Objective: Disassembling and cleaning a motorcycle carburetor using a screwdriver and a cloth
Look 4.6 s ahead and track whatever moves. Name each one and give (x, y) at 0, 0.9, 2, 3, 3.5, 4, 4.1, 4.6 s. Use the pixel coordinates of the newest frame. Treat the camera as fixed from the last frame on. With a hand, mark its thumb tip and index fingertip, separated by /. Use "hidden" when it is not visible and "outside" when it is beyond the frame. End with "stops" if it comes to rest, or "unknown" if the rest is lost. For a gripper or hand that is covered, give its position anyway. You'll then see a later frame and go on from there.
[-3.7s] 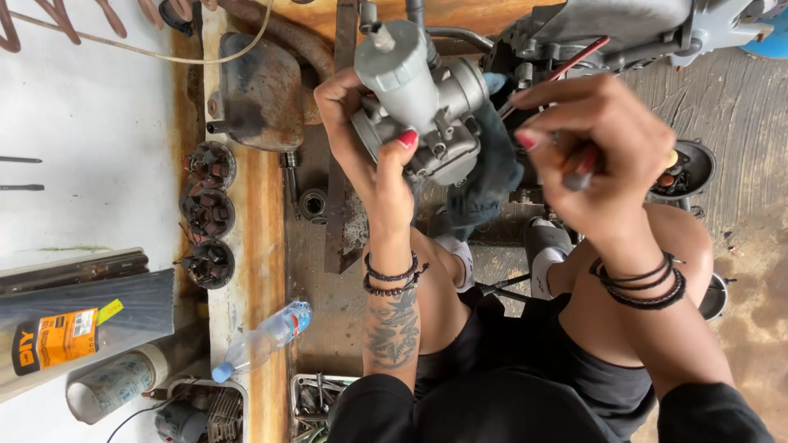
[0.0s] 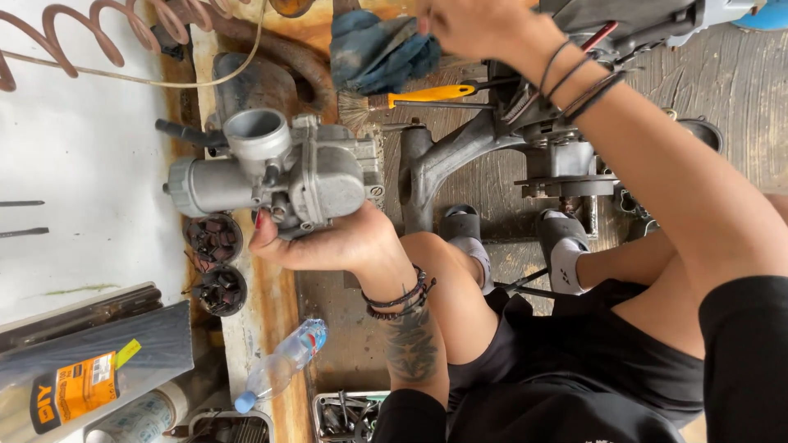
gray metal carburetor: (281, 176) (285, 177) (419, 129) (599, 78) (622, 80) (689, 66) (693, 70) (694, 77)
red-handled screwdriver: (404, 34) (396, 44) (678, 125) outside outside outside outside outside
dirty blue cloth: (379, 52) (362, 55) stops
yellow-handled paintbrush: (406, 97) (345, 115) (356, 176) stops
left hand: (256, 216)/(250, 186) (268, 218)/(265, 186) (383, 161)/(340, 125) (566, 98)/(507, 77) (596, 94)/(547, 57) (715, 107)/(637, 73) (720, 108)/(642, 76) (712, 115)/(644, 77)
right hand: (428, 29)/(423, 45) (374, 112)/(371, 112) (607, 98)/(616, 86) outside outside (778, 261)/outside (784, 274)/outside (786, 312)/outside

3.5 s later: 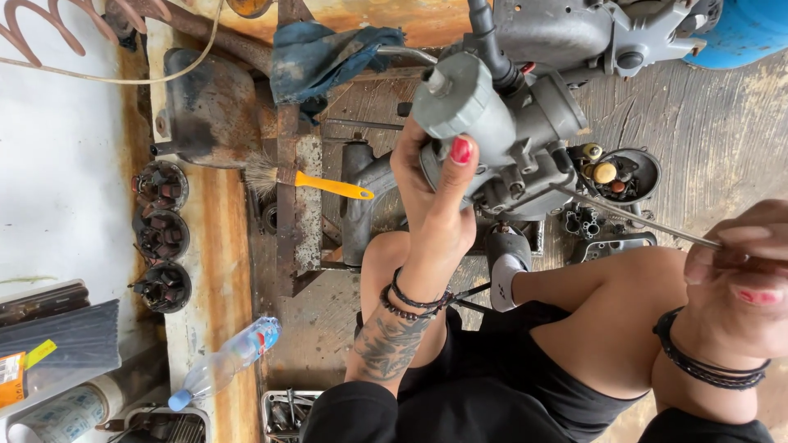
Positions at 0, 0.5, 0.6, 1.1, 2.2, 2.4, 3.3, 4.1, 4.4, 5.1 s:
gray metal carburetor: (499, 138) (519, 146) (522, 150) (527, 155) (524, 166) (519, 168) (519, 152) (518, 151) (519, 151) (527, 153)
red-handled screwdriver: (702, 244) (647, 293) (644, 297) (629, 320) (641, 313) (668, 293) (637, 310) (613, 303) (611, 299) (626, 300)
left hand: (465, 153)/(443, 104) (526, 190)/(489, 141) (528, 193)/(493, 145) (528, 196)/(498, 145) (526, 208)/(496, 145) (520, 214)/(495, 149) (523, 192)/(488, 137) (526, 189)/(488, 136) (526, 190)/(491, 132) (535, 192)/(501, 135)
right hand: (741, 265)/(724, 238) (632, 313)/(648, 282) (630, 327)/(648, 295) (622, 363)/(633, 316) (626, 354)/(638, 305) (678, 342)/(648, 287) (611, 348)/(629, 303) (653, 327)/(617, 304) (593, 334)/(601, 306) (614, 301)/(626, 294)

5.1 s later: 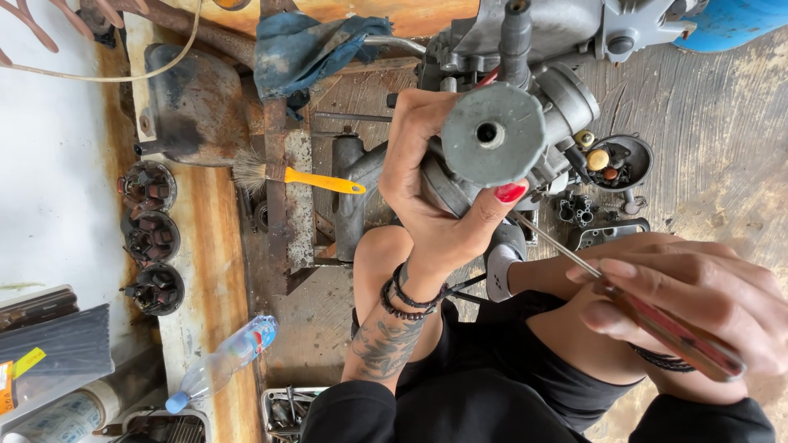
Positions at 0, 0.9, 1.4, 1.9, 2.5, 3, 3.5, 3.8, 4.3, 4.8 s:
gray metal carburetor: (507, 140) (512, 128) (486, 127) (494, 133) (504, 152) (497, 154) (511, 169) (517, 182) (488, 156) (494, 156)
red-handled screwdriver: (613, 288) (593, 285) (649, 321) (594, 288) (611, 306) (627, 310) (621, 310) (665, 303) (656, 322) (634, 315)
left hand: (515, 180)/(481, 122) (532, 164)/(485, 113) (470, 166)/(436, 109) (493, 173)/(461, 131) (501, 202)/(473, 131) (496, 207)/(468, 129) (513, 219)/(480, 142) (505, 243)/(483, 153) (451, 208)/(448, 126) (456, 207)/(457, 122)
right hand: (601, 288)/(613, 282) (652, 312)/(633, 282) (647, 386)/(663, 321) (603, 332)/(591, 293) (603, 355)/(606, 315) (625, 349)/(617, 318) (653, 393)/(609, 320) (657, 326)/(637, 307) (656, 364)/(644, 334) (635, 369)/(611, 342)

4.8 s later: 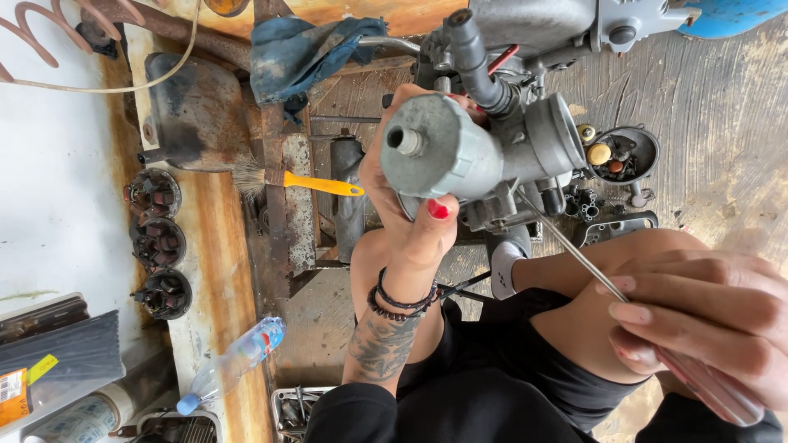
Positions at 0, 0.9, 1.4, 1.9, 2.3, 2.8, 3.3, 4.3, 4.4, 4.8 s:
gray metal carburetor: (480, 150) (481, 157) (476, 154) (484, 153) (476, 151) (484, 158) (481, 151) (504, 137) stops
red-handled screwdriver: (634, 308) (655, 293) (667, 309) (665, 300) (697, 276) (707, 274) (681, 292) (655, 280) (648, 280) (641, 280)
left hand: (442, 202)/(444, 117) (464, 208)/(451, 130) (458, 208)/(445, 130) (488, 202)/(451, 130) (467, 200)/(441, 133) (445, 212)/(458, 130) (410, 162)/(429, 129) (471, 147)/(468, 101) (468, 147)/(465, 113) (490, 168)/(468, 125)
right hand: (635, 362)/(612, 335) (630, 342)/(626, 280) (686, 385)/(660, 320) (640, 342)/(648, 293) (718, 356)/(696, 287) (768, 354)/(706, 277) (663, 342)/(652, 291) (639, 332)/(643, 297) (626, 320)/(629, 281) (639, 335)/(649, 281)

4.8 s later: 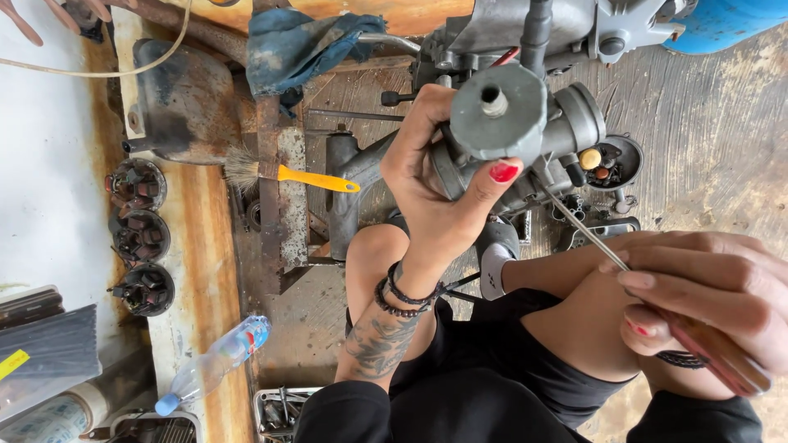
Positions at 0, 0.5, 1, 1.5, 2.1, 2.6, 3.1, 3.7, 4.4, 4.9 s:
gray metal carburetor: (517, 129) (508, 120) (515, 120) (513, 124) (483, 120) (483, 137) (474, 130) (489, 130) (530, 141) (557, 189)
red-handled screwdriver: (638, 281) (612, 296) (578, 284) (587, 299) (716, 277) (742, 240) (727, 279) (647, 296) (697, 138) (701, 147)
left hand: (507, 163)/(483, 121) (495, 143)/(468, 121) (526, 149)/(477, 103) (502, 163)/(468, 115) (402, 123)/(409, 105) (390, 92)/(453, 64) (407, 94)/(467, 77) (422, 94)/(476, 82) (473, 104)/(523, 115) (489, 143)/(539, 85)
right hand: (636, 333)/(644, 282) (601, 340)/(602, 290) (546, 303)/(557, 269) (558, 307)/(560, 276) (723, 334)/(702, 320) (767, 282)/(738, 245) (787, 344)/(730, 289) (631, 335)/(639, 300) (684, 199)/(694, 161) (670, 221)/(677, 164)

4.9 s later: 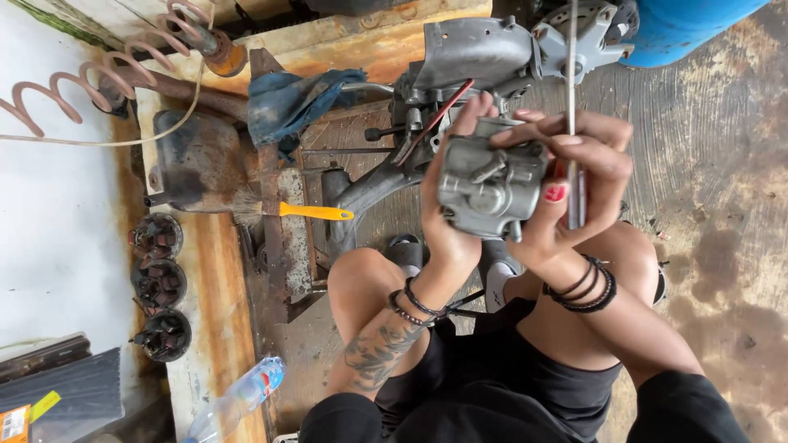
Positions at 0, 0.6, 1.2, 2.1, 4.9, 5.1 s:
gray metal carburetor: (492, 182) (432, 186) (361, 179) (363, 173) (332, 171) (335, 174)
red-handled screwdriver: (573, 129) (572, 92) (505, 109) (465, 113) hidden hidden
left hand: (440, 155)/(473, 105) (458, 249)/(416, 138) (351, 160)/(378, 129) (343, 232)/(369, 131) (290, 214)/(335, 129) (297, 216)/(339, 130)
right hand: (563, 187)/(564, 145) (612, 106)/(596, 100) (479, 119)/(473, 112) (465, 92)/(471, 100) (552, 38)/(552, 67) (548, 37)/(552, 67)

